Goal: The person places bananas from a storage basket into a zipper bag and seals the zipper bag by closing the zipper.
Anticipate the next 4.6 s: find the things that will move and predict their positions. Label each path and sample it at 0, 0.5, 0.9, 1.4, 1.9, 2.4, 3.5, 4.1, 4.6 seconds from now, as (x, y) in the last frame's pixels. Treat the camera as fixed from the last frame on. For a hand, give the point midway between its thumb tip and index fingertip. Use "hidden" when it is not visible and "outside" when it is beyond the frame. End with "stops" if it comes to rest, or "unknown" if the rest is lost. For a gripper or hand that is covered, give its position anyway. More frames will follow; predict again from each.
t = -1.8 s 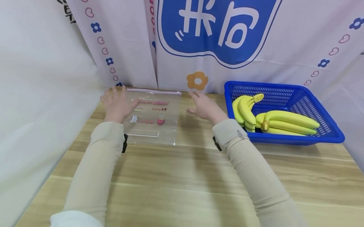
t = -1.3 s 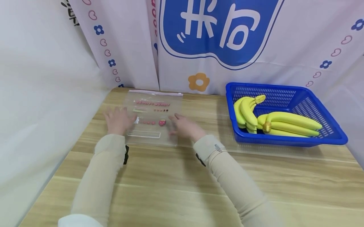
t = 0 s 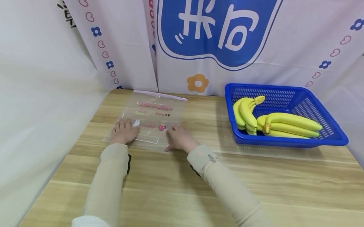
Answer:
clear zipper bag: (150, 120) (153, 126) stops
left hand: (129, 122) (132, 123) (132, 124) (133, 122) (136, 121) (136, 122) (131, 125) (135, 128) (135, 127)

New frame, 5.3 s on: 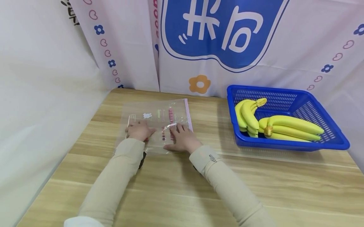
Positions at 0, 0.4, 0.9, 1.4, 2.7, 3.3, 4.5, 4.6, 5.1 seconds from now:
clear zipper bag: (155, 125) (155, 125) (155, 124) (155, 123) (155, 124) (154, 123) (155, 122) (155, 121) (160, 119)
left hand: (144, 124) (144, 123) (144, 122) (145, 122) (179, 126) (183, 134) (182, 127) stops
right hand: (162, 136) (163, 136) (163, 136) (163, 135) (190, 120) (192, 121) (186, 122) (187, 122) (190, 118)

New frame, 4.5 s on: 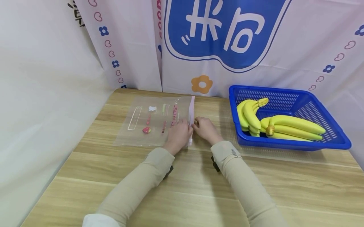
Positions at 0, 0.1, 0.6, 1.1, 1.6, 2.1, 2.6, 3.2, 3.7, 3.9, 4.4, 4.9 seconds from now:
clear zipper bag: (158, 121) (158, 121) (163, 119) (167, 118) (169, 117) (180, 108) (185, 103) (189, 103) (191, 99) (187, 98) stops
left hand: (184, 127) (184, 126) (186, 128) (187, 127) (185, 120) (174, 105) (168, 91) (164, 91) (164, 88) (161, 87) (163, 89) (162, 80)
right hand: (189, 122) (189, 122) (193, 118) (194, 117) (193, 115) (202, 99) (204, 88) (207, 89) (206, 84) (200, 85) (199, 89) (203, 82)

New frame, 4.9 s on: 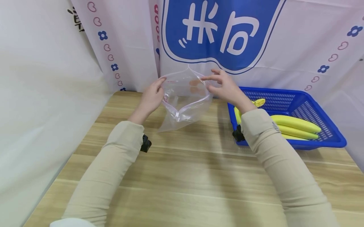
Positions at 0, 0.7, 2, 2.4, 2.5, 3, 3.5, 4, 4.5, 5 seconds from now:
banana bunch with brown stem: (293, 127) (293, 127) (284, 127) (285, 127) (285, 127) (285, 123) (283, 106) (276, 82) (250, 66) (229, 70)
right hand: (200, 83) (250, 92) (284, 121) (285, 121) (284, 120) (285, 114) (289, 98) (283, 77) (256, 64) (230, 70)

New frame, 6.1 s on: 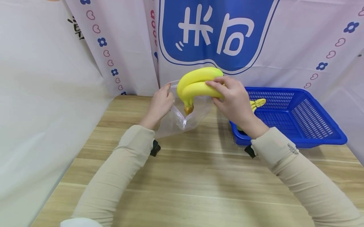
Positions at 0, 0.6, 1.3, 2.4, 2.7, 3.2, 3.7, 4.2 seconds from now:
clear zipper bag: (183, 112) (184, 111) (186, 111) (187, 108) (189, 103) (183, 106) (179, 109) (179, 109)
banana bunch with brown stem: (199, 85) (195, 89) (191, 109) (191, 101) (191, 98) (184, 103) (176, 107) (175, 107)
banana bunch with yellow stem: (252, 108) (252, 108) (252, 108) (252, 108) (252, 108) (252, 108) (252, 108) (243, 116)
right hand: (205, 90) (198, 90) (200, 85) (208, 90) (206, 82) (202, 86) (230, 92) (238, 109)

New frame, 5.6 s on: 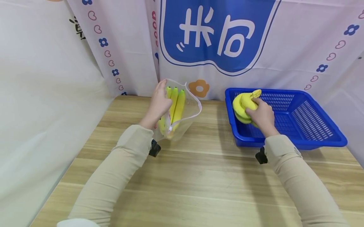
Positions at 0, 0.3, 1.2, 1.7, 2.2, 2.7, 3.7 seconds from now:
clear zipper bag: (177, 111) (178, 111) (176, 112) (175, 116) (175, 119) (173, 119) (166, 117)
banana bunch with brown stem: (173, 110) (173, 109) (174, 109) (172, 115) (171, 122) (170, 127) (164, 126)
banana bunch with yellow stem: (245, 107) (243, 97) (204, 93) (195, 104) (192, 103) (190, 102) (189, 110)
right hand: (245, 103) (244, 96) (208, 96) (198, 106) (190, 105) (187, 102) (186, 107)

